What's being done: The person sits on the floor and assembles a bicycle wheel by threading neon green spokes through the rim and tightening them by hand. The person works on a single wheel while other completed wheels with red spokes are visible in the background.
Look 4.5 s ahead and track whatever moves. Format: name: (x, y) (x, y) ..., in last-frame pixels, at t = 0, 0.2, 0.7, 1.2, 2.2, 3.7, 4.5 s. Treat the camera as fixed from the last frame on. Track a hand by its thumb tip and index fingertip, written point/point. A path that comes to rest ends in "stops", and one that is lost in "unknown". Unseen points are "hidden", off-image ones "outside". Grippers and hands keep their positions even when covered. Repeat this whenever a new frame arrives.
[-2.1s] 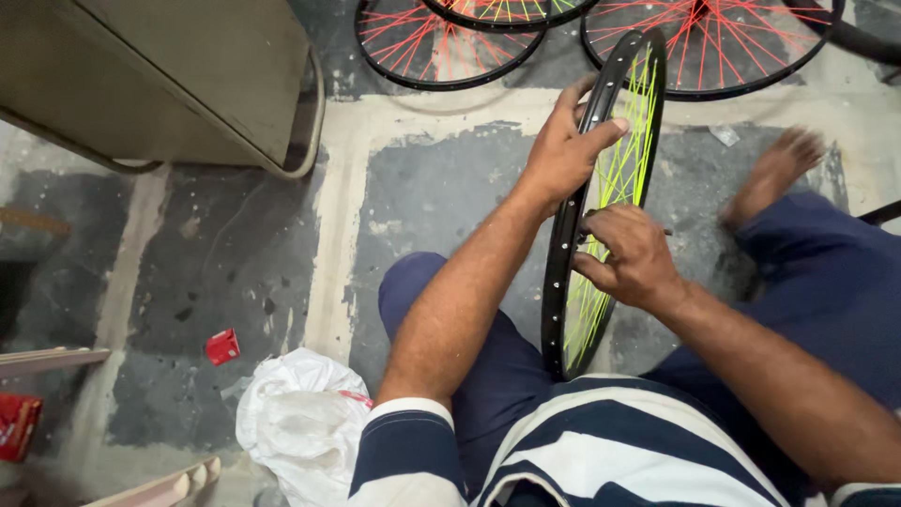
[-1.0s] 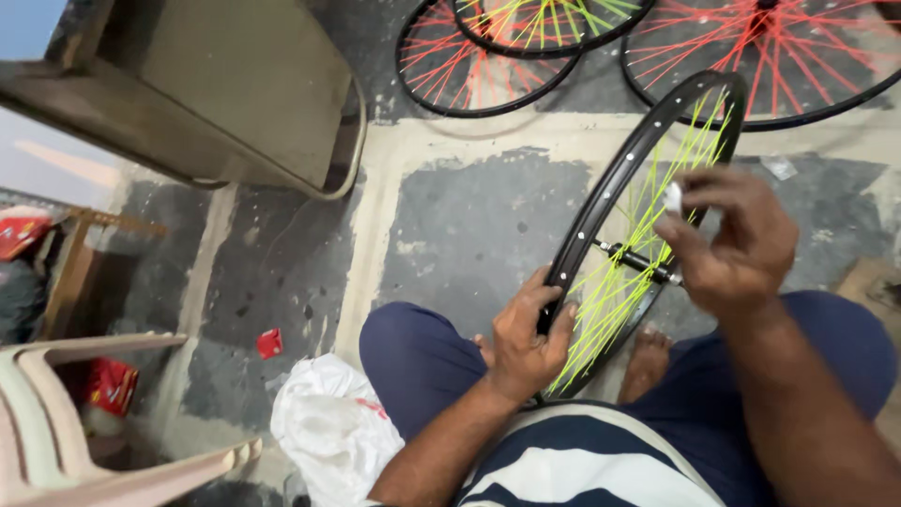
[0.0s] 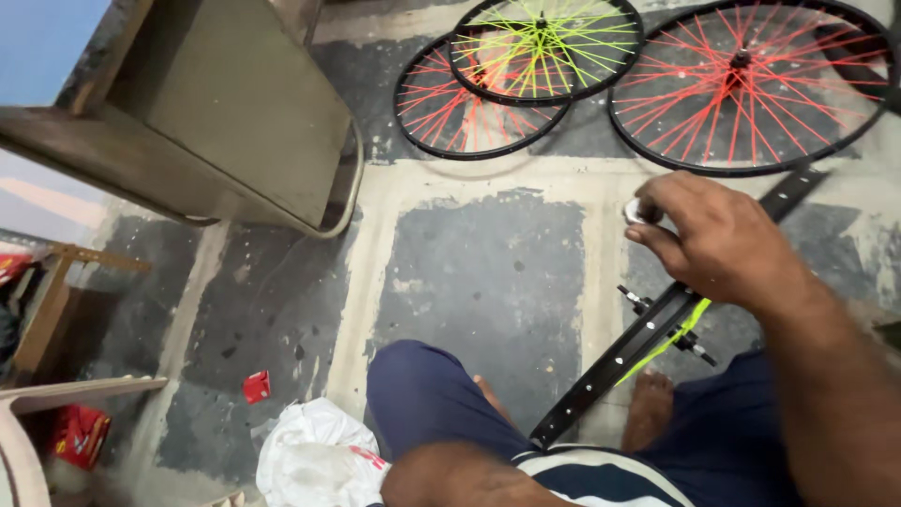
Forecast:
black bicycle wheel with neon green spokes: (670, 315) (670, 315) (627, 268) (590, 260) (575, 266) (578, 278) (573, 271)
small silver spoke wrench: (636, 211) (624, 202) (602, 301) (566, 295) (562, 309) hidden hidden
left hand: (563, 420)/(537, 315) (614, 409)/(571, 294) (578, 341)/(568, 280) (561, 334)/(512, 270) (556, 346)/(499, 275) stops
right hand: (631, 234)/(643, 204) (616, 226)/(627, 196) (600, 312)/(612, 293) (580, 296)/(575, 284) (559, 312)/(538, 282) (580, 307)/(555, 283) (568, 308)/(543, 284)

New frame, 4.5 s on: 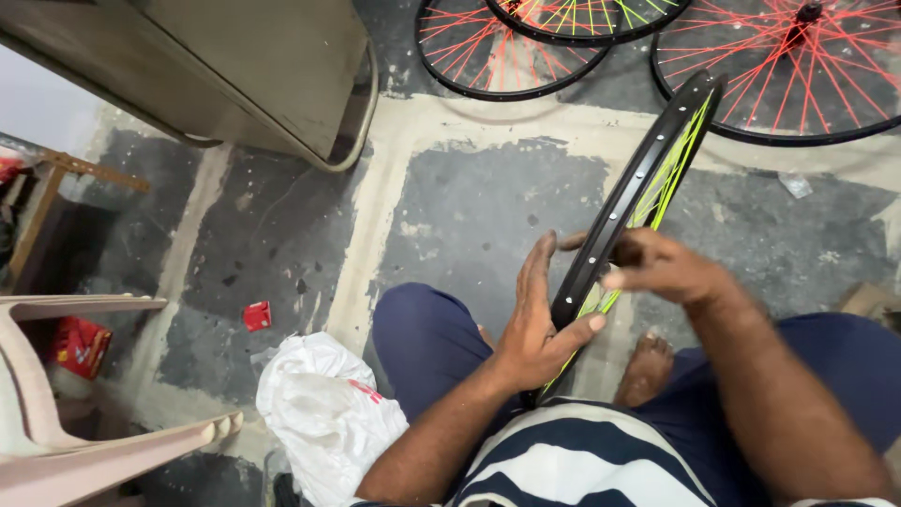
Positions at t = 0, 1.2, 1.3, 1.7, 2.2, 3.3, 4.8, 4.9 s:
small silver spoke wrench: hidden (633, 222) hidden hidden hidden (618, 281) (617, 293) (619, 296)
left hand: (598, 320)/(543, 239) (573, 333)/(568, 300) (569, 343)/(564, 314) (594, 300)/(576, 251) (613, 307)/(607, 259) (596, 329)/(543, 262) (598, 330)/(569, 275) (603, 333)/(571, 277)
right hand: (607, 275)/(581, 248) (630, 240)/(631, 227) (627, 252)/(626, 242) (634, 239)/(617, 225) (602, 261)/(593, 244) (580, 283)/(582, 261) (580, 272)/(597, 259) (582, 275)/(594, 265)

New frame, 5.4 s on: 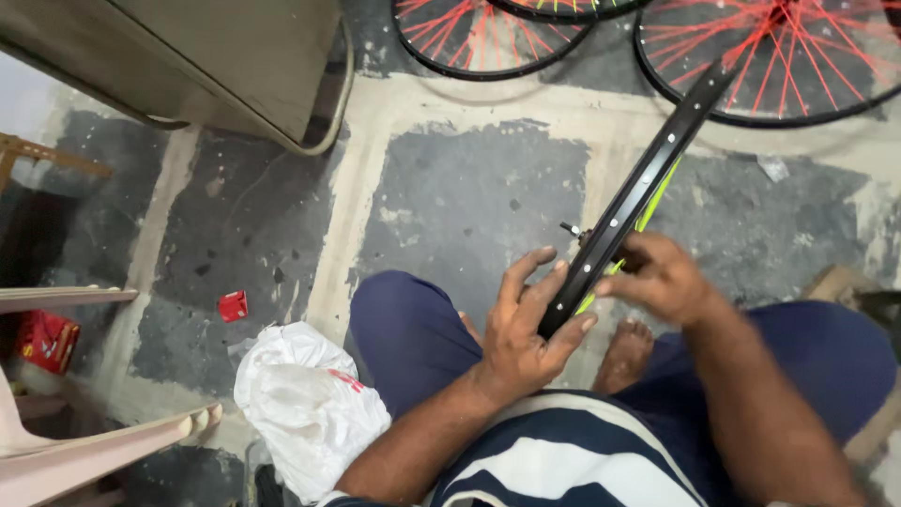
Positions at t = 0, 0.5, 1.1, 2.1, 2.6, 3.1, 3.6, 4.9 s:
black bicycle wheel with neon green spokes: (624, 225) (627, 219) (604, 227) (603, 227) (614, 223) (616, 230) (610, 227) (615, 241)
left hand: (592, 319)/(563, 262) (589, 314)/(563, 259) (566, 295)/(557, 248) (615, 214)/(597, 121) (572, 305)/(551, 227) (594, 320)/(539, 225) (587, 320)/(531, 230) (598, 326)/(545, 238)
right hand: (598, 291)/(591, 256) (572, 261)/(571, 240) (580, 272)/(581, 253) (590, 235)/(581, 234) (597, 244)/(593, 232) (581, 277)/(596, 256) (590, 267)/(569, 243) (570, 246)/(576, 220)

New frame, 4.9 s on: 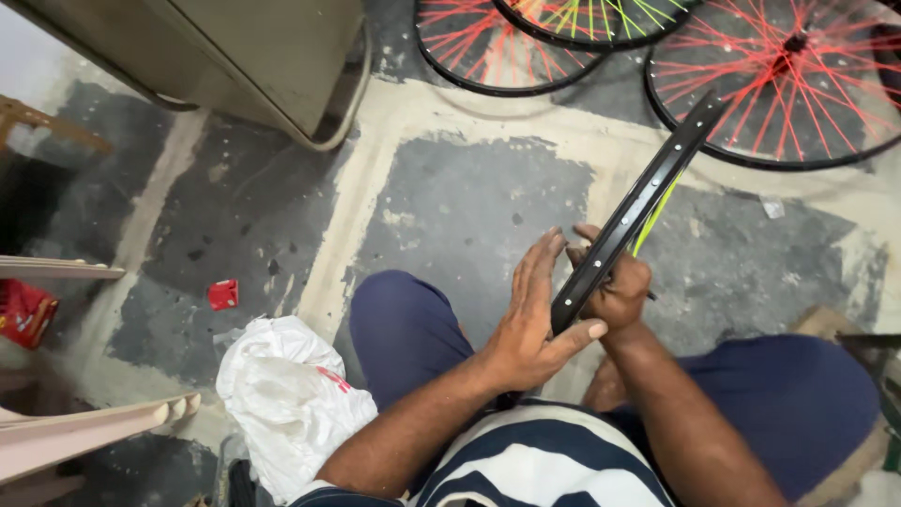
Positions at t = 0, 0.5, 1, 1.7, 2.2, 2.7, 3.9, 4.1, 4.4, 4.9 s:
small silver spoke wrench: hidden (613, 270) hidden hidden hidden (635, 229) hidden hidden hidden hidden
left hand: (595, 328)/(548, 239) (595, 323)/(546, 232) (597, 327)/(555, 235) (595, 322)/(552, 232) (593, 316)/(549, 226) (592, 283)/(596, 197) (586, 328)/(549, 244) stops
right hand: (570, 250)/(577, 224) (572, 251)/(594, 249) (607, 280)/(590, 246) (565, 246)/(572, 226) (588, 277)/(586, 244) (634, 249)/(640, 234) (587, 283)/(594, 243) (562, 262)/(572, 244) (598, 286)/(586, 254) (612, 279)/(602, 255)

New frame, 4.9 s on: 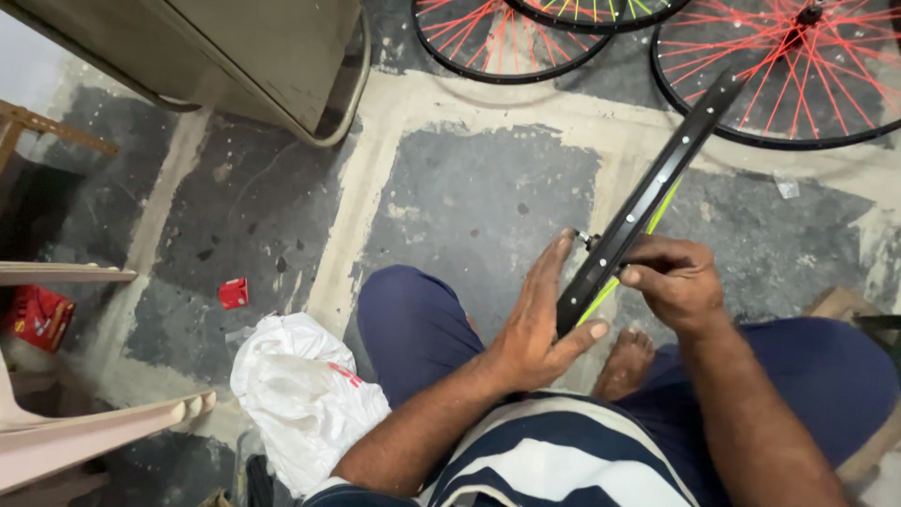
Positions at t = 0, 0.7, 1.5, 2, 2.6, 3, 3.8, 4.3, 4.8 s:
small silver spoke wrench: hidden hidden (630, 272) (634, 267) (630, 242) hidden hidden hidden hidden
left hand: (601, 330)/(558, 242) (602, 333)/(560, 247) (601, 333)/(557, 244) (600, 331)/(556, 244) (620, 255)/(607, 156) (585, 313)/(572, 229) (605, 317)/(561, 223) stops
right hand: (623, 281)/(612, 256) (588, 272)/(581, 248) (603, 271)/(612, 256) (592, 270)/(615, 254) (630, 255)/(633, 241) (605, 252)/(596, 237) (614, 269)/(618, 250) (599, 270)/(587, 236) (605, 280)/(592, 245)

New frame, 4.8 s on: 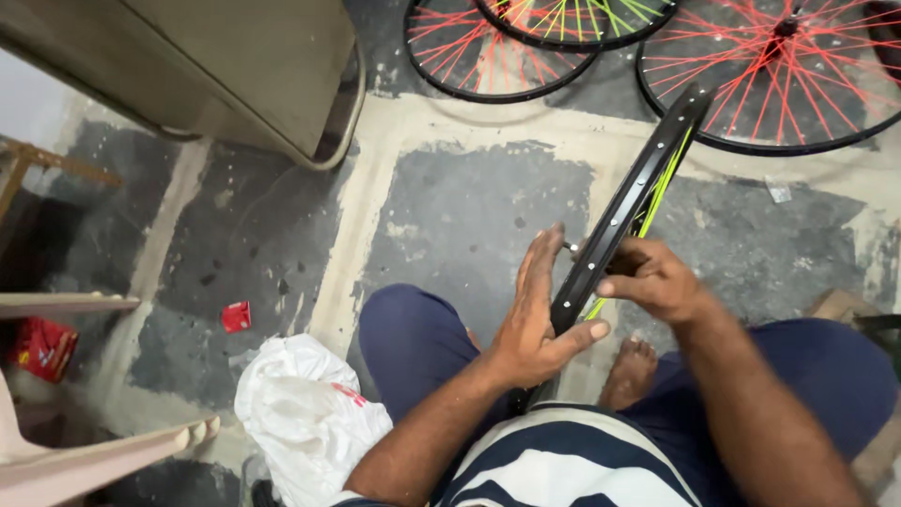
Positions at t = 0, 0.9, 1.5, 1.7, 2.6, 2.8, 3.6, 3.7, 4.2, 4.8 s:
black bicycle wheel with neon green spokes: (612, 248) (613, 254) (613, 268) (614, 261) (617, 257) (610, 264) (610, 274) (608, 278) (613, 264) (609, 255)
left hand: (600, 335)/(553, 241) (606, 338)/(560, 243) (600, 340)/(555, 248) (600, 333)/(555, 243) (610, 326)/(567, 231) (640, 252)/(613, 159) (587, 324)/(594, 261) (588, 324)/(589, 261) (606, 335)/(553, 235) (605, 332)/(554, 238)
right hand: (597, 293)/(584, 259) (596, 283)/(613, 264) (601, 292)/(574, 259) (597, 289)/(589, 257) (605, 274)/(620, 263) (605, 273)/(604, 257) (611, 281)/(599, 252) (592, 276)/(602, 260) (612, 272)/(596, 244) (571, 261)/(578, 238)

